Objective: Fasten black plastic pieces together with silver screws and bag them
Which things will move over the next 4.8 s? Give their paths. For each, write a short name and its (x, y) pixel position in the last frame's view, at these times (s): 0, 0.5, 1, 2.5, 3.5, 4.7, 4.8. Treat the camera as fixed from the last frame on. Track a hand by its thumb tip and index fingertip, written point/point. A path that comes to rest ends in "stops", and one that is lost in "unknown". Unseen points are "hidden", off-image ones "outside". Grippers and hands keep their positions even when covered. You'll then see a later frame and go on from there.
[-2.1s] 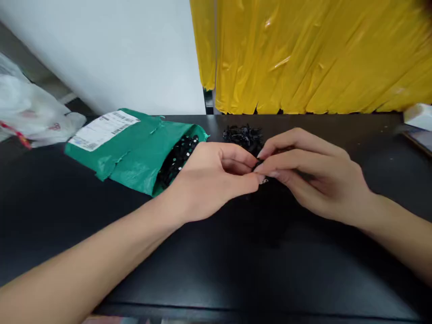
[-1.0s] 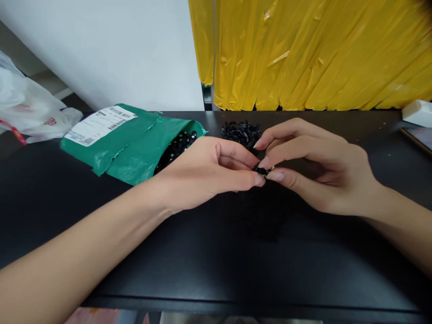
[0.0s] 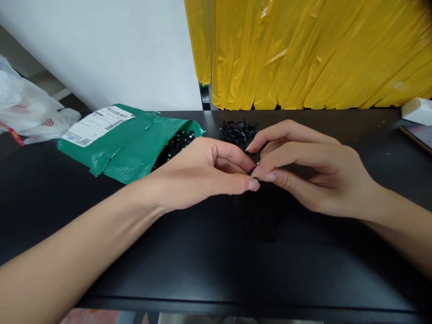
black plastic piece with stem: (257, 176) (257, 176) (261, 180) (282, 175) (270, 159) (273, 163) (274, 163)
left hand: (257, 196)/(263, 180) (258, 192)/(260, 184) (270, 197)/(269, 184) (286, 195)/(273, 190) (275, 163)/(267, 171) (285, 169)/(269, 170) (287, 176)/(271, 164)
right hand: (260, 180)/(258, 183) (259, 188)/(264, 189) (267, 179)/(262, 185) (289, 177)/(273, 172) (275, 156)/(269, 148) (279, 166)/(281, 155) (282, 168)/(288, 159)

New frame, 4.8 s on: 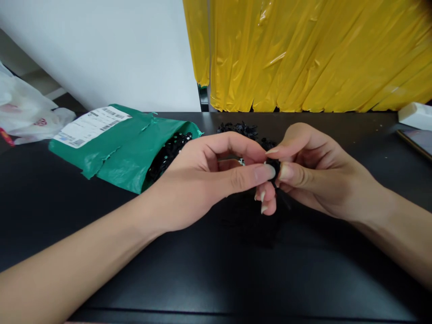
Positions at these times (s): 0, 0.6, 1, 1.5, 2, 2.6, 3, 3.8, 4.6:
black plastic piece with stem: (273, 168) (275, 166) (276, 168) (269, 163) (269, 168) (269, 161) (265, 162) (271, 165) (269, 167)
left hand: (287, 183)/(271, 169) (289, 157)/(269, 180) (293, 188)/(278, 174) (286, 163)/(277, 184) (275, 174)/(273, 176) (276, 141)/(263, 179) (283, 153)/(261, 174) (293, 163)/(275, 163) (279, 160)/(267, 184)
right hand: (282, 174)/(289, 165) (282, 168)/(290, 163) (282, 174)/(282, 160) (276, 166)/(270, 149) (276, 171)/(279, 163) (271, 165)/(282, 156) (268, 165)/(273, 154) (277, 165)/(288, 161) (275, 167)/(283, 160)

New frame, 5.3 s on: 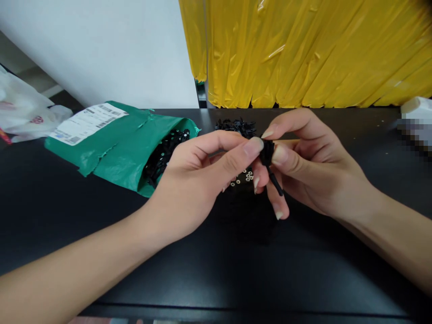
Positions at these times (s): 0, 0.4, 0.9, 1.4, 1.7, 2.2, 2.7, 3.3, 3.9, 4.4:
black plastic piece with stem: (267, 153) (264, 158) (267, 157) (272, 151) (270, 154) (268, 160) (268, 162) (264, 154) (264, 162) (269, 155)
left hand: (268, 145)/(267, 175) (268, 138)/(261, 185) (294, 170)/(283, 170) (271, 162)/(286, 153) (262, 147)/(264, 192) (278, 159)/(269, 180) (295, 168)/(267, 163) (264, 144)/(267, 173) (296, 170)/(279, 168) (288, 152)/(275, 155)
right hand: (273, 155)/(272, 138) (264, 159)/(269, 145) (265, 159)/(275, 149) (267, 156)/(280, 141) (264, 154)/(274, 143) (264, 161)/(273, 147) (266, 163)/(273, 152) (261, 155)/(271, 144) (260, 162)/(272, 150) (270, 158)/(280, 145)

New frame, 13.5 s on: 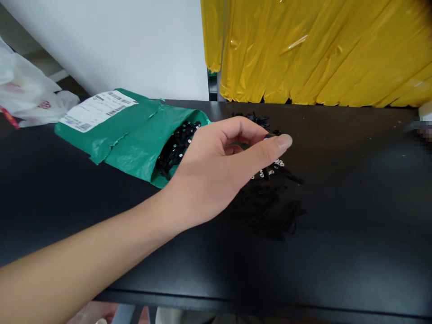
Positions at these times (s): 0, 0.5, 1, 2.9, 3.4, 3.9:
black plastic piece with stem: (272, 138) (268, 122) (264, 111) (306, 131) (293, 139) (287, 141)
left hand: (289, 141)/(275, 158) (279, 121)/(284, 129) (294, 118)/(270, 116) (315, 134)/(308, 140) (295, 126)/(301, 151) (281, 134)/(293, 152)

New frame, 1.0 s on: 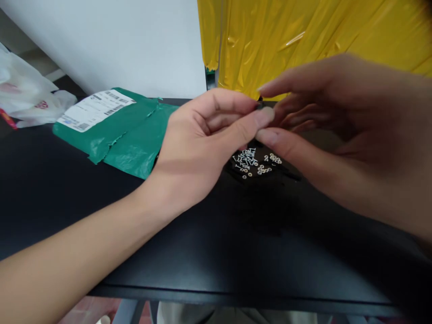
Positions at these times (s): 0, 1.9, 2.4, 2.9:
black plastic piece with stem: (261, 110) (301, 129) (288, 137) (283, 139)
left hand: (290, 116)/(266, 115) (309, 132)/(302, 137) (291, 123)/(296, 149) (278, 132)/(289, 150)

